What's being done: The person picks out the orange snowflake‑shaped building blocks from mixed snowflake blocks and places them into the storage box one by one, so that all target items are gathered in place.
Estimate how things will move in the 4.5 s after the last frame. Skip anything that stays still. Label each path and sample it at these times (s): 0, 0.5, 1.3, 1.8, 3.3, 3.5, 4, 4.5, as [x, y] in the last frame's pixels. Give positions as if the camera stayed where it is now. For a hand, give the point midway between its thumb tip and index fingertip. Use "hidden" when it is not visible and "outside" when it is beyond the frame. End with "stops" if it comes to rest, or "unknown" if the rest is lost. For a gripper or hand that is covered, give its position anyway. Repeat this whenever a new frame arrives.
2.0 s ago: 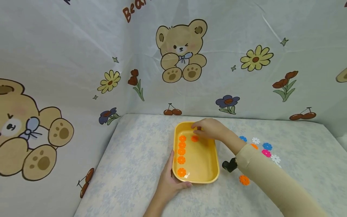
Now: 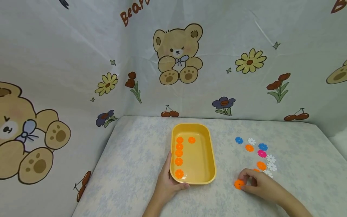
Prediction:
orange snowflake block: [239, 184] [239, 184] [229, 164] [202, 149] [192, 148] stops
right hand: [242, 186] [240, 187] [230, 167] [204, 151] [196, 153] [192, 148] [229, 142] [252, 151]

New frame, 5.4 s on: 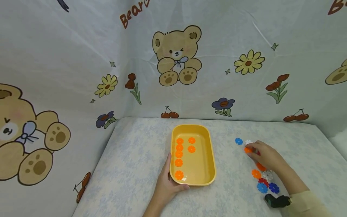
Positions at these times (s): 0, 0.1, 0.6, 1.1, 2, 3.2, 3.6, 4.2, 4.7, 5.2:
orange snowflake block: [248, 150] [248, 150] [249, 151] [240, 150] [194, 155] [192, 154] stops
right hand: [250, 153] [250, 153] [251, 155] [241, 153] [195, 159] [195, 159] [206, 151] [263, 167] [265, 171] [263, 171]

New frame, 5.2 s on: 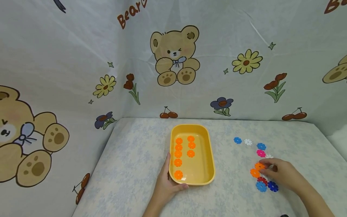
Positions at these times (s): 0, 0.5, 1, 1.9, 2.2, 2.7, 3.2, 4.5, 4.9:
orange snowflake block: [260, 167] [254, 163] [219, 155] [192, 163] stops
right hand: [262, 170] [256, 167] [221, 159] [193, 166] [194, 166] [194, 166] [211, 156] [251, 173] [248, 173]

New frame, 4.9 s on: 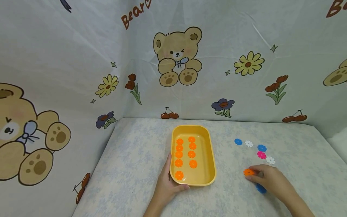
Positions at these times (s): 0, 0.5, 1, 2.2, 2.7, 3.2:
orange snowflake block: [249, 173] [224, 162] [203, 168] [194, 175] stops
right hand: [249, 175] [225, 165] [205, 171] [196, 178] stops

